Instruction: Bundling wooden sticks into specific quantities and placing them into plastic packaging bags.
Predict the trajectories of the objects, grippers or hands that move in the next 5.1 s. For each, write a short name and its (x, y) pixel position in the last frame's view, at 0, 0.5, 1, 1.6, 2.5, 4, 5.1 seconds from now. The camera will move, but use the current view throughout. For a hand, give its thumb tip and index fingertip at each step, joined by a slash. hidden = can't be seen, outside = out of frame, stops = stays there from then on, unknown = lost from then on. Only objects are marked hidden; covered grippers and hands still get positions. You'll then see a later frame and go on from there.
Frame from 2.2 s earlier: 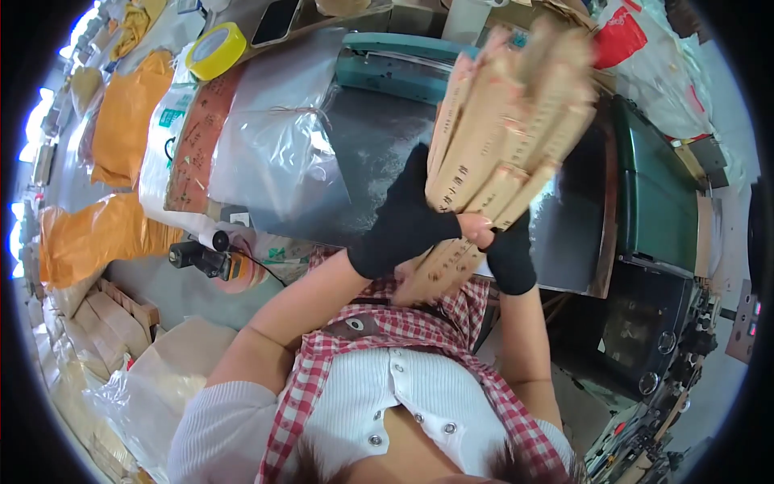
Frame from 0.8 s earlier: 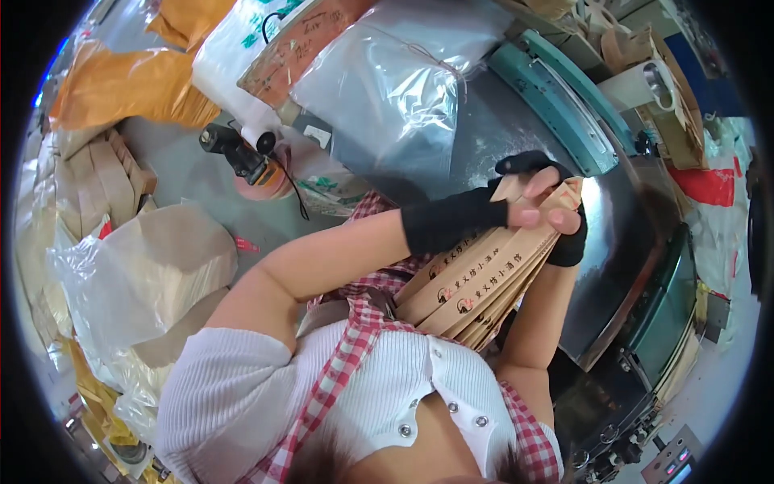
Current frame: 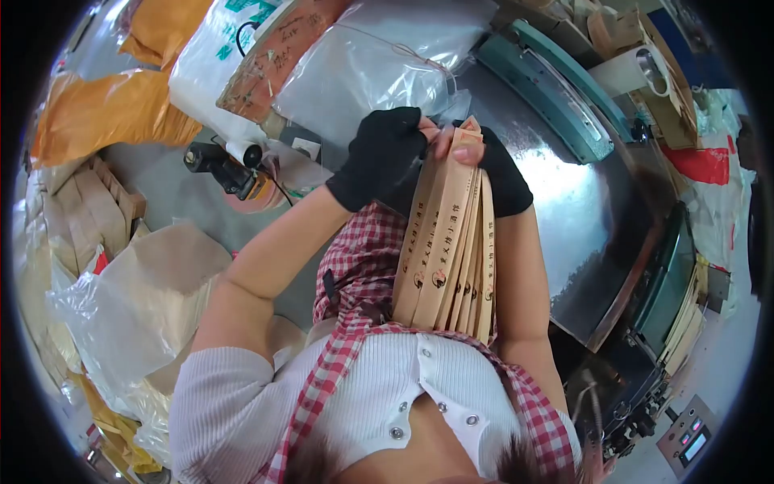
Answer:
first bundle of paper-sleeved sticks: (449, 236) (479, 252) (481, 250) (466, 189) (637, 217) (526, 150) (460, 111)
small clear plastic bag: (417, 94) (444, 127) (513, 177) (486, 138) (649, 211) (529, 144) (474, 99)
left hand: (434, 130)/(426, 135) (435, 107)/(422, 100) (475, 249)/(481, 243) (432, 181)/(429, 170) (660, 102)/(668, 116) (539, 119)/(531, 89) (276, 150)/(254, 135)
right hand: (461, 154)/(446, 150) (530, 177)/(510, 169) (493, 246)/(497, 208) (499, 190)/(512, 181) (694, 247)/(700, 254) (619, 130)/(618, 123) (429, 160)/(449, 129)

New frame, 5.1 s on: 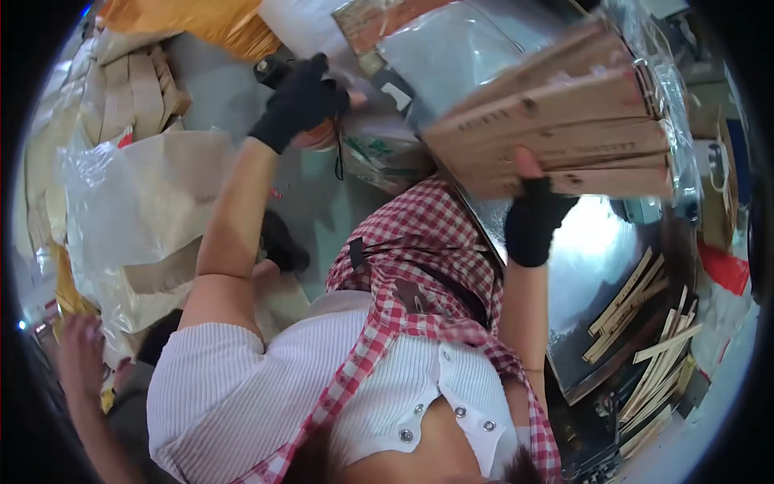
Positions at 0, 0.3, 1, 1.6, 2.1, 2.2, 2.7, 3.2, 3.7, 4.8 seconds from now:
first bundle of paper-sleeved sticks: (559, 123) (518, 143) (514, 144) (353, 167) (355, 182) (357, 176) (336, 166) hidden hidden hidden
small clear plastic bag: (574, 119) (536, 138) (532, 135) (353, 162) (355, 180) (357, 176) (336, 166) hidden hidden hidden
large clear plastic bag: hidden hidden hidden (338, 156) (360, 174) (347, 172) (338, 165) (348, 141) hidden (332, 146)
left hand: (353, 93)/(334, 71) (389, 90)/(365, 76) (368, 88)/(356, 86) (314, 121)/(305, 125) (303, 143)/(305, 149) (279, 142)/(281, 153) (268, 154)/(264, 155) (300, 98)/(279, 78) (568, 190)/(590, 167) (597, 243)/(611, 213)
right hand: (520, 155)/(538, 137) (473, 173)/(524, 158) (485, 183)/(530, 169) (363, 192)/(368, 162) (377, 191)/(382, 178) (401, 195)/(408, 184) (413, 145)/(415, 146) (512, 190)/(523, 187) (657, 405)/(647, 424) (638, 305)/(653, 314)

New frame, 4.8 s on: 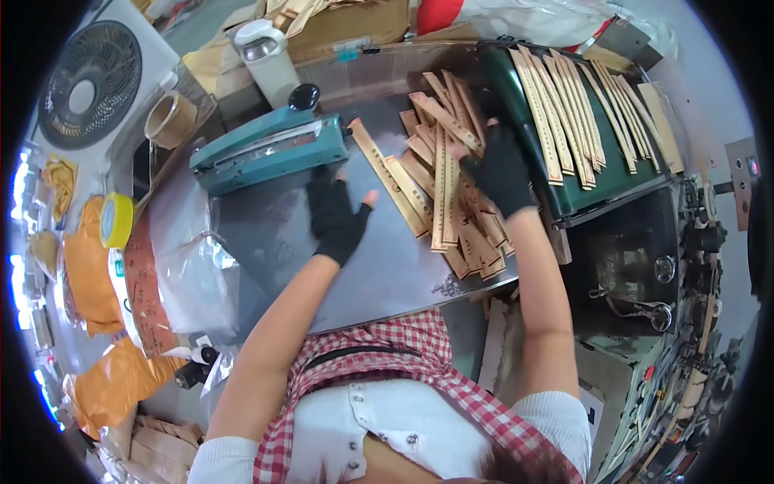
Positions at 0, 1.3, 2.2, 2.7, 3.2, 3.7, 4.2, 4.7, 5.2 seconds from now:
second bundle of paper-sleeved sticks: (445, 179) (283, 275) (304, 269) (320, 269) (298, 239) (302, 236) (305, 331) (310, 340) (306, 337)
left hand: (370, 195)/(341, 172) (275, 256)/(237, 238) (287, 247)/(237, 241) (297, 248)/(304, 233) (298, 279)/(255, 225) (315, 328)/(221, 221) (265, 313)/(273, 261) (248, 310)/(235, 307) (189, 288)/(199, 287)
right hand: (458, 153)/(481, 126) (590, 89)/(592, 66) (423, 150)/(452, 127) (309, 270)/(315, 249) (301, 287)/(295, 229) (295, 295)/(273, 218) (261, 303)/(245, 245) (264, 287)/(260, 276) (248, 288)/(250, 279)

